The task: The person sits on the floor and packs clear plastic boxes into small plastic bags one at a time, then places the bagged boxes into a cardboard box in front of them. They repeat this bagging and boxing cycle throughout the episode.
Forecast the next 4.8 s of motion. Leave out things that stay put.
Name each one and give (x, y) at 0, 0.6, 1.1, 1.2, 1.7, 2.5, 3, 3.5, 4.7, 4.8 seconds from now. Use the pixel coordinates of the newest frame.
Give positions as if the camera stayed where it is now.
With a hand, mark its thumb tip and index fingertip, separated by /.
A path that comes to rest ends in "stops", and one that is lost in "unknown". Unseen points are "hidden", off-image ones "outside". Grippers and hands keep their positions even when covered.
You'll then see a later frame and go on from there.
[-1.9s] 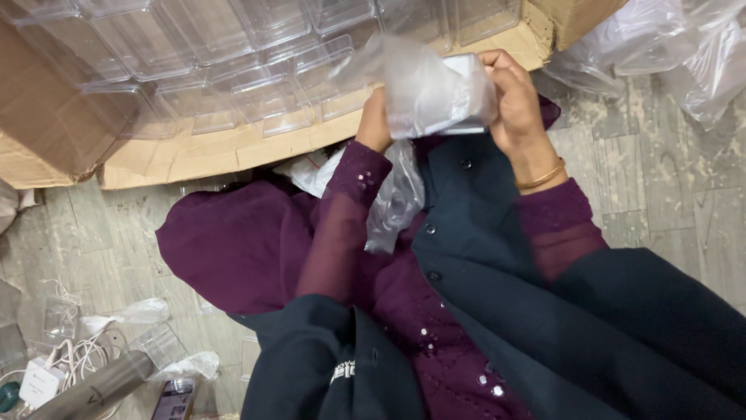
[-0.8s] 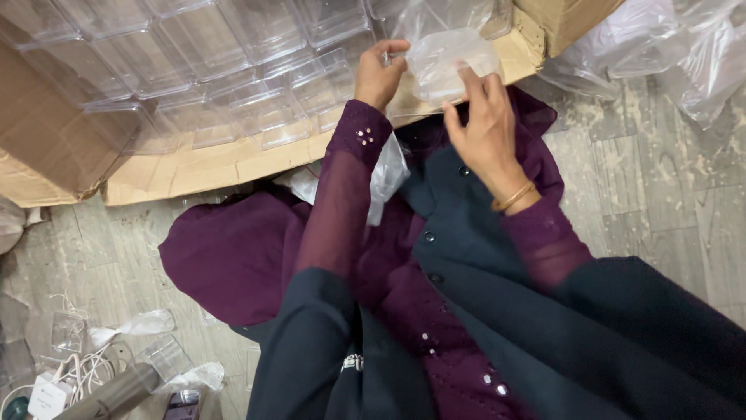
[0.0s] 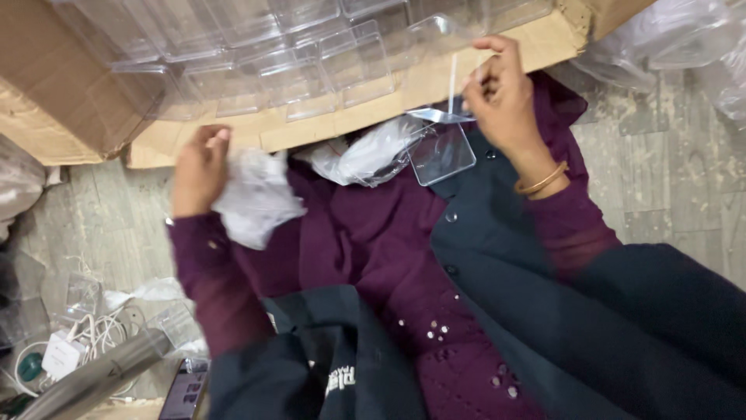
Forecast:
clear plastic box base: (441, 70) (364, 144) (383, 157) (391, 155) (397, 166) (406, 154) (411, 153) (417, 153) (486, 176) (483, 158)
clear plastic box lid: (442, 154) (437, 154) (458, 134) (460, 108) (433, 170) (440, 163) (449, 158) (444, 153) hidden hidden
small translucent plastic bag: (256, 196) (368, 212) (380, 226) (386, 225) (394, 236) (406, 229) (404, 227) (408, 229) (479, 154) (470, 131)
left hand: (229, 134)/(232, 133) (313, 131)/(382, 140) (336, 139)/(400, 158) (344, 137)/(405, 159) (374, 144)/(415, 169) (392, 135)/(420, 144) (394, 132)/(414, 134) (403, 131)/(424, 155) (347, 156)/(386, 143) (374, 120)/(403, 110)
right hand: (464, 82)/(477, 47) (445, 133)/(459, 98) (479, 107)/(479, 90) (469, 118)/(473, 100) (427, 218)/(431, 110) (431, 216)/(435, 108) (437, 212)/(444, 103) (434, 211)/(437, 103) (479, 146)/(462, 115) (484, 129)/(472, 102)

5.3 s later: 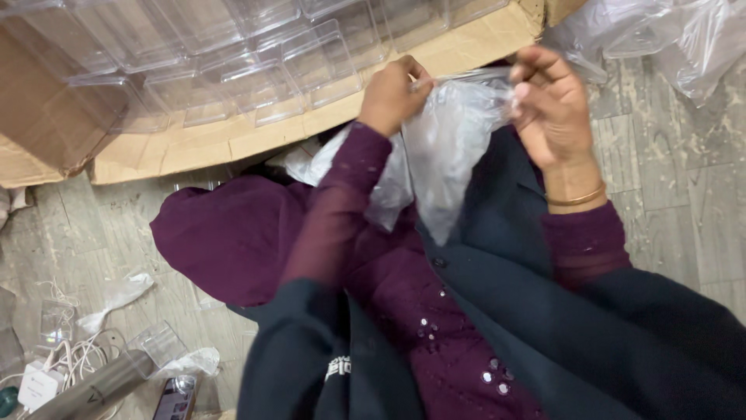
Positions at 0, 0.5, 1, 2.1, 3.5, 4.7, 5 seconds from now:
clear plastic box base: (455, 134) hidden hidden (485, 191) (380, 168) (406, 118) (420, 146)
small translucent plastic bag: (450, 146) (467, 147) (448, 148) (485, 180) (380, 165) (406, 116) (417, 135)
small translucent plastic bag: (338, 154) (338, 154) (338, 154) (338, 154) hidden (368, 169) (374, 158)
left hand: (434, 84)/(421, 86) (422, 114)/(412, 108) (413, 97)/(416, 100) (472, 87)/(469, 79) (368, 96)/(375, 86) (357, 89)/(363, 88) (385, 71)/(381, 79)
right hand: (522, 93)/(523, 64) (499, 118)/(492, 106) (495, 103)/(488, 95) (501, 119)/(477, 125) (408, 102)/(405, 99) (433, 78)/(429, 70) (450, 74)/(421, 91)

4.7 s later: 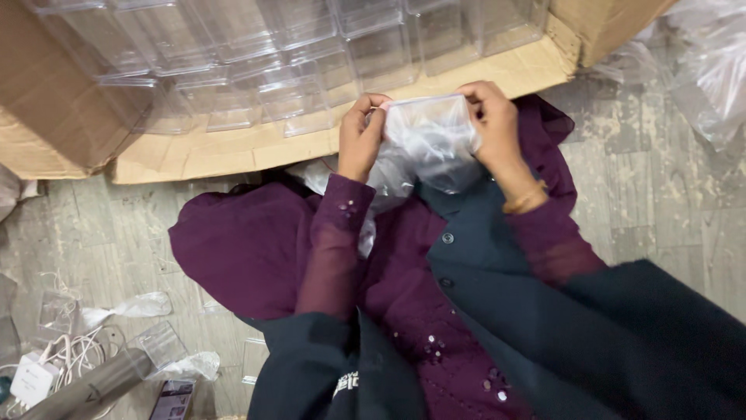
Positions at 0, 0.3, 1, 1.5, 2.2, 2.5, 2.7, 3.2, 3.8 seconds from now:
clear plastic box base: (434, 142) (450, 175) (655, 74) (665, 64) stops
small translucent plastic bag: (434, 140) (447, 163) (655, 74) (663, 77) stops
small translucent plastic bag: (387, 187) (396, 178) (422, 152) (403, 167) (342, 136) (338, 149) (370, 144) (388, 168) (414, 161)
left hand: (383, 107)/(388, 106) (415, 93)/(409, 99) (402, 80)/(431, 88) (399, 110)/(410, 99) (291, 117)/(285, 119) (282, 108)/(279, 93) (330, 116)/(337, 119) (354, 137)/(343, 117) (378, 131)/(384, 124)
right hand: (462, 103)/(458, 94) (484, 105)/(451, 117) (660, 96)/(675, 87) (427, 123)/(424, 118) (358, 75)/(349, 72) (359, 86)/(330, 65) (412, 96)/(392, 73) (429, 116)/(413, 89) (456, 112)/(452, 109)

